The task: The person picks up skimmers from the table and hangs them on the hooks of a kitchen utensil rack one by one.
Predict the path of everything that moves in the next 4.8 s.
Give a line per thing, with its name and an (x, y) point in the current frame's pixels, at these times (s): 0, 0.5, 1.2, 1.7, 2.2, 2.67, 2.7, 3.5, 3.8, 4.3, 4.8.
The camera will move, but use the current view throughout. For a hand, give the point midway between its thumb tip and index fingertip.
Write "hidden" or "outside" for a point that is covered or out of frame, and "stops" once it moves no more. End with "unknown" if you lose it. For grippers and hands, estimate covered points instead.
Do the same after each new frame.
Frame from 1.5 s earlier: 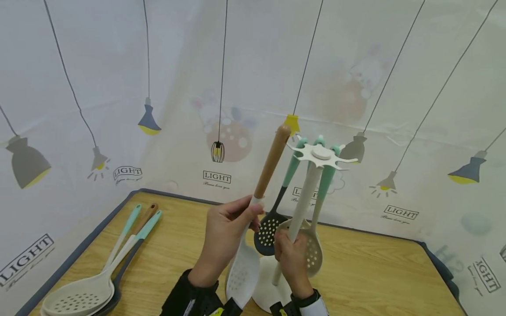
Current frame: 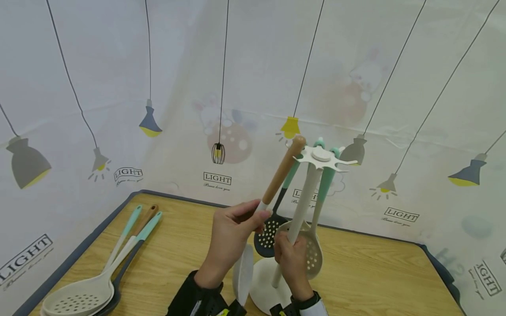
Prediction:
left hand: (266, 204) (268, 206) (270, 210) (260, 218) (237, 218) (213, 220) (211, 220) (170, 231) (159, 232) (149, 239) (148, 247)

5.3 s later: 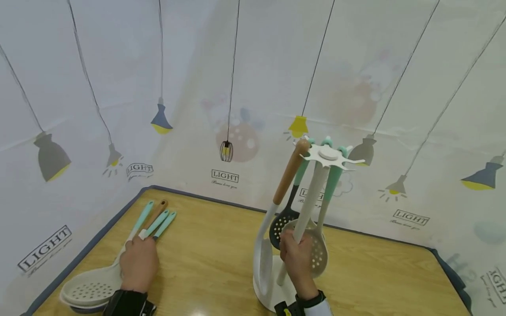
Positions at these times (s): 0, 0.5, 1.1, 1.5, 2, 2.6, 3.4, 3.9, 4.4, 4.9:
dark skimmer with mint handle: (140, 252) (141, 256) (143, 259) (142, 260) (144, 261) (147, 262) (153, 260) (157, 254) (154, 249) (154, 248)
left hand: (155, 246) (154, 243) (160, 247) (165, 248) (168, 249) (172, 250) (177, 253) (177, 246) (173, 242) (172, 238)

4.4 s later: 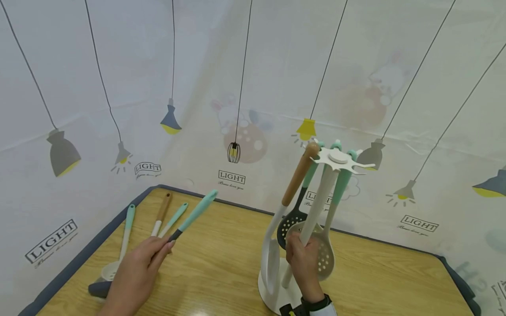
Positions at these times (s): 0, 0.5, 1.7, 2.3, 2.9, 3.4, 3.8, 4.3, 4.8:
dark skimmer with mint handle: (163, 247) (164, 245) (186, 237) (194, 229) (219, 229) (243, 225) (254, 224) (261, 225) (264, 226)
left hand: (180, 241) (179, 237) (205, 222) (212, 218) (238, 220) (260, 218) (269, 217) (275, 220) (278, 221)

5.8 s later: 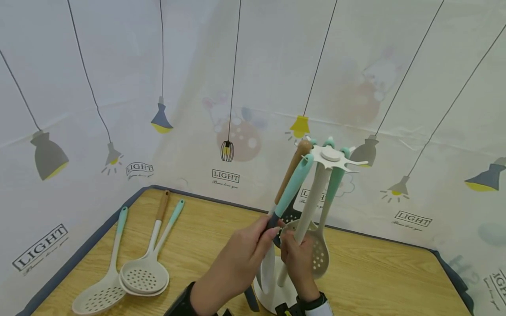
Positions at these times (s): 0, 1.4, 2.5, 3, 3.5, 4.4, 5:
left hand: (278, 228) (277, 243) (246, 238) (230, 239) (216, 236) (193, 230) (186, 239)

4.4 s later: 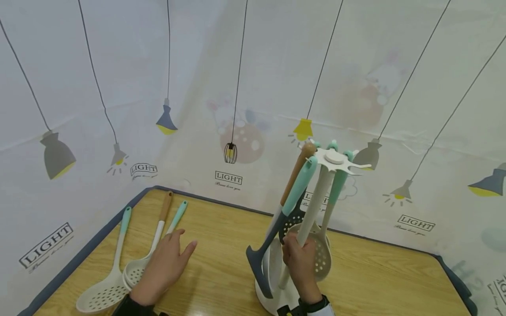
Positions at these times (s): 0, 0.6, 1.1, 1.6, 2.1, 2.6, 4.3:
cream skimmer with mint handle: (162, 246) (162, 246) (162, 246) (162, 247) (164, 244) (165, 237) (174, 228)
left hand: (195, 231) (189, 239) (188, 247) (184, 250) (181, 249) (181, 239) (182, 229)

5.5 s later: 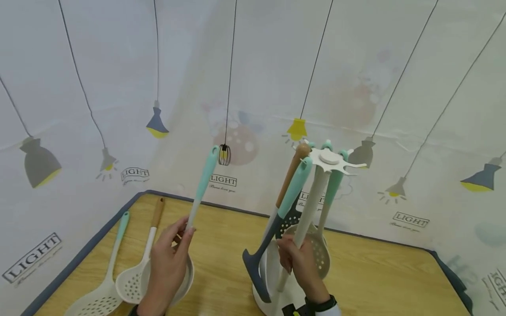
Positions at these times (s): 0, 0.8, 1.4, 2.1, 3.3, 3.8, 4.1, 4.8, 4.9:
cream skimmer with mint handle: (189, 226) (196, 223) (199, 224) (198, 224) (213, 234) (216, 235) (214, 236) (217, 233) (220, 232)
left hand: (195, 218) (202, 217) (205, 221) (204, 224) (217, 240) (221, 246) (219, 247) (222, 244) (225, 244)

